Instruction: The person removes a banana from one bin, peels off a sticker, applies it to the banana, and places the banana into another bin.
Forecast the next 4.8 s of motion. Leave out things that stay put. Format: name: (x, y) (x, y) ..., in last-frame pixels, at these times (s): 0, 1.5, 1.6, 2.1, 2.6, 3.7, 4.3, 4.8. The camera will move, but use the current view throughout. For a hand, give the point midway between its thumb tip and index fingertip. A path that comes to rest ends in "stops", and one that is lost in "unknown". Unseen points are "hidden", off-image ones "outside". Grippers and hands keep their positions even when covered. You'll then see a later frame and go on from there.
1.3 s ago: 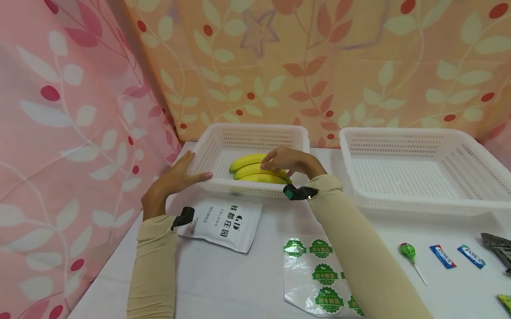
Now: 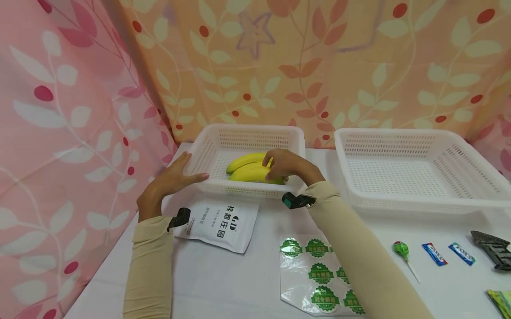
yellow banana: (257, 173) (313, 206) (314, 210) (318, 212) (318, 212) (320, 210) stops
left hand: (200, 163) (200, 162) (201, 163) (202, 162) (265, 188) (291, 251) (294, 243) (298, 240)
right hand: (264, 173) (327, 211) (327, 213) (329, 214) (330, 212) (331, 211) (316, 222) (298, 249)

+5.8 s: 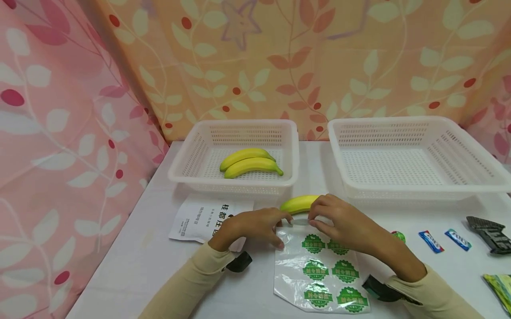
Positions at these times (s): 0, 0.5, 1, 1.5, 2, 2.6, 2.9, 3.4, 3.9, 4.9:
round green sticker: (299, 226) (308, 215) (306, 216) (315, 203) (313, 206) (310, 209) stops
left hand: (288, 239) (297, 215) (302, 214) (308, 206) (312, 206) (309, 208) (310, 212) stops
right hand: (310, 227) (314, 220) (314, 216) (322, 204) (321, 205) (316, 205) (318, 204) (318, 205) (318, 205) (313, 214)

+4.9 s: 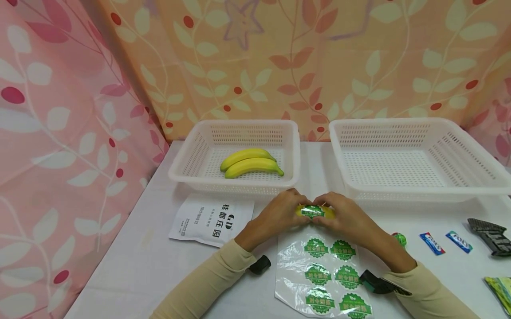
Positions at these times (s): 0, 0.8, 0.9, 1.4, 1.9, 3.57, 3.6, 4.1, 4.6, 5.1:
yellow banana: (315, 212) (315, 213) (315, 213) (318, 213) (376, 197) (399, 147) (398, 149) (389, 164) (379, 178) (379, 178)
round green sticker: (313, 212) (313, 213) (313, 213) (316, 212) (374, 198) (392, 144) (392, 146) (388, 161) (383, 175) (383, 175)
left hand: (311, 215) (308, 216) (308, 217) (312, 212) (318, 205) (351, 173) stops
right hand: (314, 214) (316, 216) (316, 216) (327, 219) (389, 202) (407, 155) (406, 155) unknown

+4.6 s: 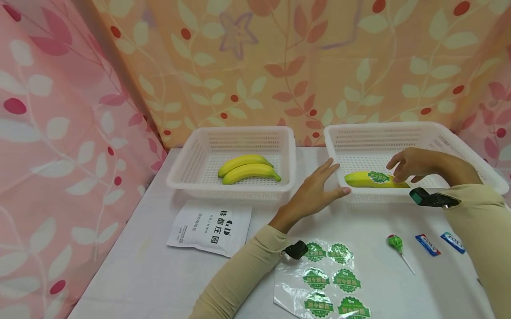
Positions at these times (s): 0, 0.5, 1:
left hand: (346, 178) (345, 178) (319, 192)
right hand: (392, 178) (371, 176) (361, 192)

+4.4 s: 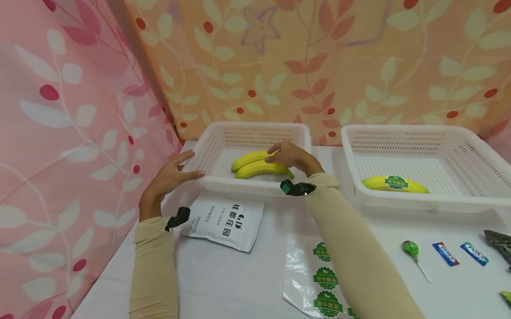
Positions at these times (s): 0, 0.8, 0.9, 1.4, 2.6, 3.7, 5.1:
yellow banana: (264, 167) (261, 174) (261, 178) (261, 172) (317, 193) (328, 213) (330, 210)
left hand: (196, 161) (196, 161) (196, 161) (196, 161) (196, 161) (236, 158) (313, 252)
right hand: (266, 158) (265, 173) (265, 177) (266, 173) (328, 198) (338, 215) (339, 213)

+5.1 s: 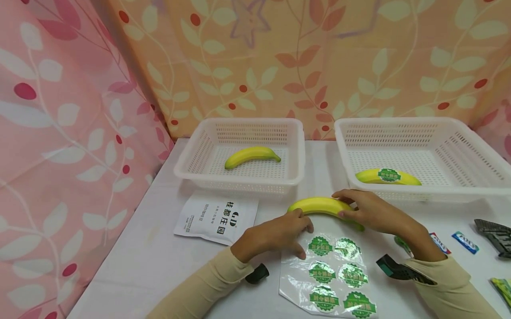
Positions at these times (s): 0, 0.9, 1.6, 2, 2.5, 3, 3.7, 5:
round green sticker: (320, 245) (320, 233) (321, 229) (324, 227) (324, 217) (317, 214) (323, 208) (313, 213)
glossy sheet of green stickers: (326, 272) (323, 261) (328, 257) (324, 267) stops
left hand: (308, 248) (315, 229) (315, 227) (312, 238) (322, 233) (314, 214) (314, 206) (310, 210)
right hand: (334, 209) (326, 227) (325, 238) (330, 229) (332, 219) (325, 221) (329, 206) (311, 217)

